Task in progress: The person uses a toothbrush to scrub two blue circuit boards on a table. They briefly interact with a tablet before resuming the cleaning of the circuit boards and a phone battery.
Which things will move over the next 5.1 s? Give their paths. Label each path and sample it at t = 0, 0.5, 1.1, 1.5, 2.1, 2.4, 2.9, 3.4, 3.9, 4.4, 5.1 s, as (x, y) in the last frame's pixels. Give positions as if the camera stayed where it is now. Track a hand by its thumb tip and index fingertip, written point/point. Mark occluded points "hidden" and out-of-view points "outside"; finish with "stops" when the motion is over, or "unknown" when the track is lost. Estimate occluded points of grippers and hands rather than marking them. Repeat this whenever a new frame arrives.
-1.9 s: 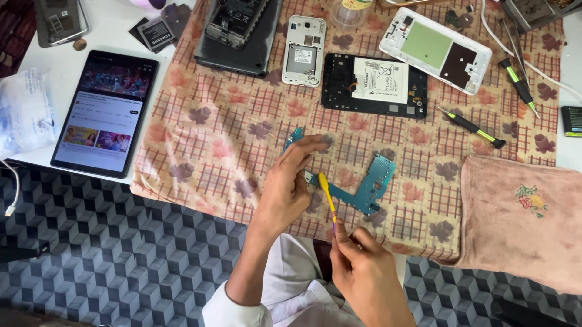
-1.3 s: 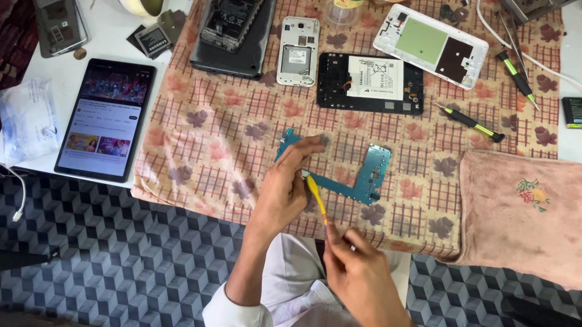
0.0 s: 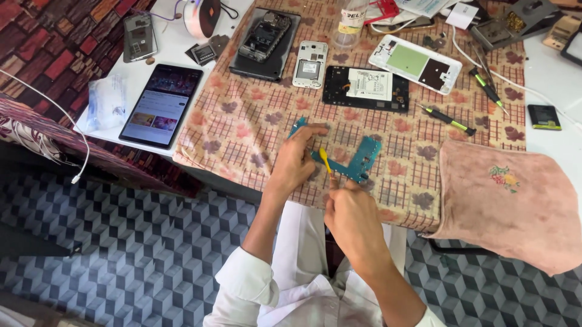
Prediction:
yellow and purple toothbrush: (330, 173) (340, 181) (343, 160) (357, 166) (338, 165) (347, 160) (343, 163) (352, 163) (370, 166) (373, 168) (354, 164)
blue U-shaped circuit board: (340, 169) (341, 162) (338, 142) (327, 141) stops
left hand: (305, 154)/(324, 129) (299, 150)/(323, 125) (299, 140)/(324, 113) (310, 141)/(320, 117) (302, 136)/(318, 112) (296, 142)/(316, 110) (308, 138)/(320, 110) (318, 141)/(322, 114) (316, 138)/(321, 119) stops
right hand: (331, 203)/(333, 201) (349, 210)/(349, 202) (358, 176)/(357, 170) (373, 181)/(374, 169) (361, 182)/(357, 173) (363, 171)/(360, 167) (364, 181)/(361, 173) (376, 176)/(372, 168) (389, 172)/(386, 162) (398, 178)/(394, 171) (382, 176)/(376, 169)

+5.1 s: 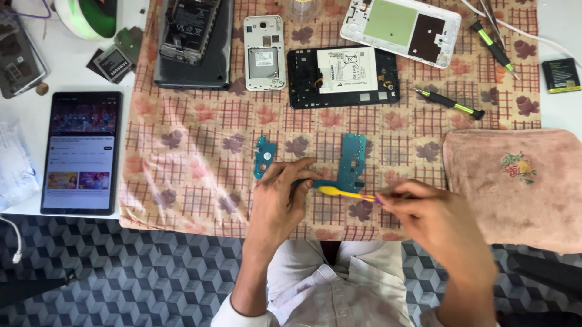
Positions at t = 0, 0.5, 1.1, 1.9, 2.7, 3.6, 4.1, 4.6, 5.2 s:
yellow and purple toothbrush: (356, 195) (368, 202) (379, 206) (398, 203) (376, 197) (358, 188) (377, 205) (356, 214) (374, 215)
left hand: (306, 179)/(312, 157) (303, 180)/(312, 159) (306, 183)/(316, 161) (307, 183)/(313, 160) (305, 183)/(317, 170) (304, 182)/(306, 148) (308, 201)/(333, 166) (341, 190)/(333, 167) (340, 187)/(333, 164)
right hand: (394, 209)/(384, 199) (400, 219)/(392, 207) (419, 229)/(407, 214) (418, 217)/(415, 203) (398, 217)/(395, 202) (395, 212)/(386, 201) (401, 239)/(394, 216) (364, 252)/(363, 222) (395, 244)/(390, 217)

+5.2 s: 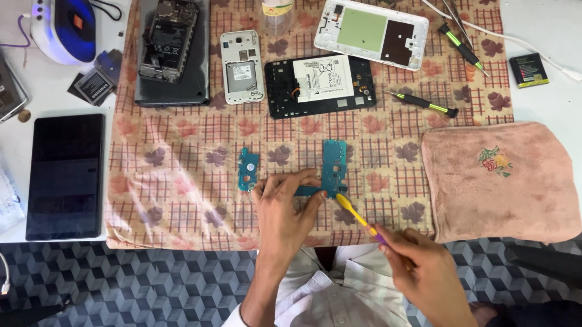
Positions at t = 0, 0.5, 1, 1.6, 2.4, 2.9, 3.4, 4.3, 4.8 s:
yellow and purple toothbrush: (361, 220) (370, 206) (366, 213) (366, 201) (358, 197) (346, 189) (342, 209) (352, 211) (351, 206)
left hand: (323, 194)/(314, 172) (326, 197)/(315, 173) (328, 195)/(317, 173) (329, 195)/(318, 173) (328, 197)/(308, 162) (329, 199)/(290, 153) (327, 199)/(285, 152) (327, 197)/(298, 155) (328, 195)/(302, 156)
right hand: (383, 248)/(376, 221) (395, 242)/(390, 223) (379, 259)/(375, 219) (395, 233)/(387, 208) (383, 226)/(372, 201) (359, 232)/(356, 201) (356, 245)/(353, 212) (360, 244)/(358, 212) (360, 245)/(359, 212)

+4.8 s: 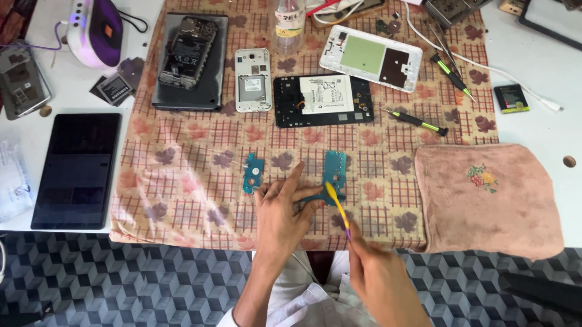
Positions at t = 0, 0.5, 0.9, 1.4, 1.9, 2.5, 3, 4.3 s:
yellow and purple toothbrush: (343, 213) (343, 213) (343, 217) (347, 208) (345, 197) (346, 215) (340, 215) (357, 190)
right hand: (350, 252)/(350, 220) (351, 249)/(350, 220) (353, 252)/(352, 222) (357, 248)/(356, 222) (351, 237)/(351, 209) (356, 247)/(354, 222) (351, 252)/(347, 221) (366, 233)/(366, 205)

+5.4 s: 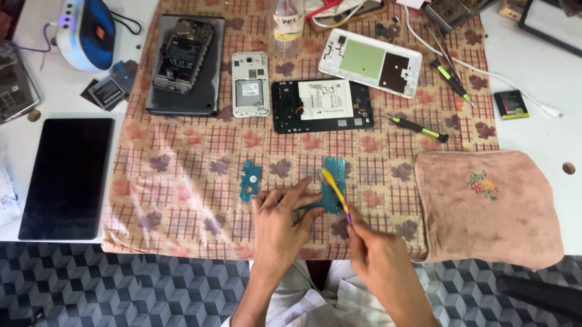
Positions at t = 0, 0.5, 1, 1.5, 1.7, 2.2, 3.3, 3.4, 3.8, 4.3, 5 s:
yellow and purple toothbrush: (341, 198) (340, 192) (341, 185) (343, 189) (341, 212) (348, 208) (359, 181) (359, 183) (357, 179) (357, 184) (336, 175)
right hand: (352, 237)/(350, 207) (352, 233)/(348, 203) (352, 225)/(348, 194) (356, 228)/(353, 198) (354, 249)/(349, 216) (360, 247)/(356, 215) (369, 222)/(367, 203) (367, 223)/(365, 205) (368, 221)/(366, 190) (366, 225)/(363, 191) (350, 213)/(347, 192)

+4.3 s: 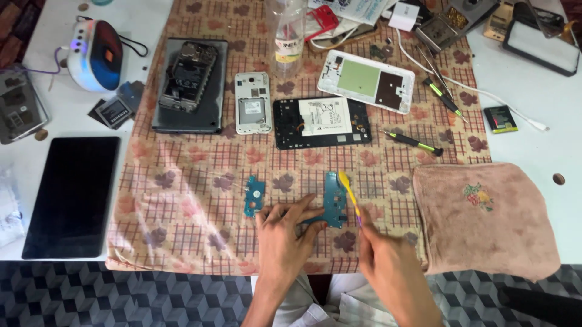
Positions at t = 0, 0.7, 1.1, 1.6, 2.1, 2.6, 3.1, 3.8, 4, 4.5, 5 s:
yellow and purple toothbrush: (354, 200) (334, 191) (346, 195) (338, 191) (341, 192) (404, 187) (409, 180) (366, 189) (361, 199) (372, 198) (337, 131)
blue U-shaped circuit board: (316, 218) (314, 219) (314, 217) (312, 217) (311, 218) (318, 217) (295, 144) (332, 218) (333, 223) (327, 234) (333, 225)
left hand: (323, 220)/(312, 195) (322, 220)/(311, 193) (324, 221)/(314, 195) (321, 221)/(313, 198) (322, 221)/(313, 198) (326, 224)/(320, 204) (292, 126)/(279, 121) (334, 235)/(332, 228) (333, 234)/(328, 225) (341, 245)/(331, 216) (335, 236)/(334, 214)
right hand: (363, 240)/(359, 207) (348, 228)/(344, 207) (359, 232)/(355, 201) (351, 226)/(347, 205) (357, 223)/(352, 200) (414, 203)/(394, 217) (412, 198)/(399, 214) (380, 215)/(377, 198) (378, 226)/(370, 209) (387, 220)/(379, 199) (345, 151)/(346, 139)

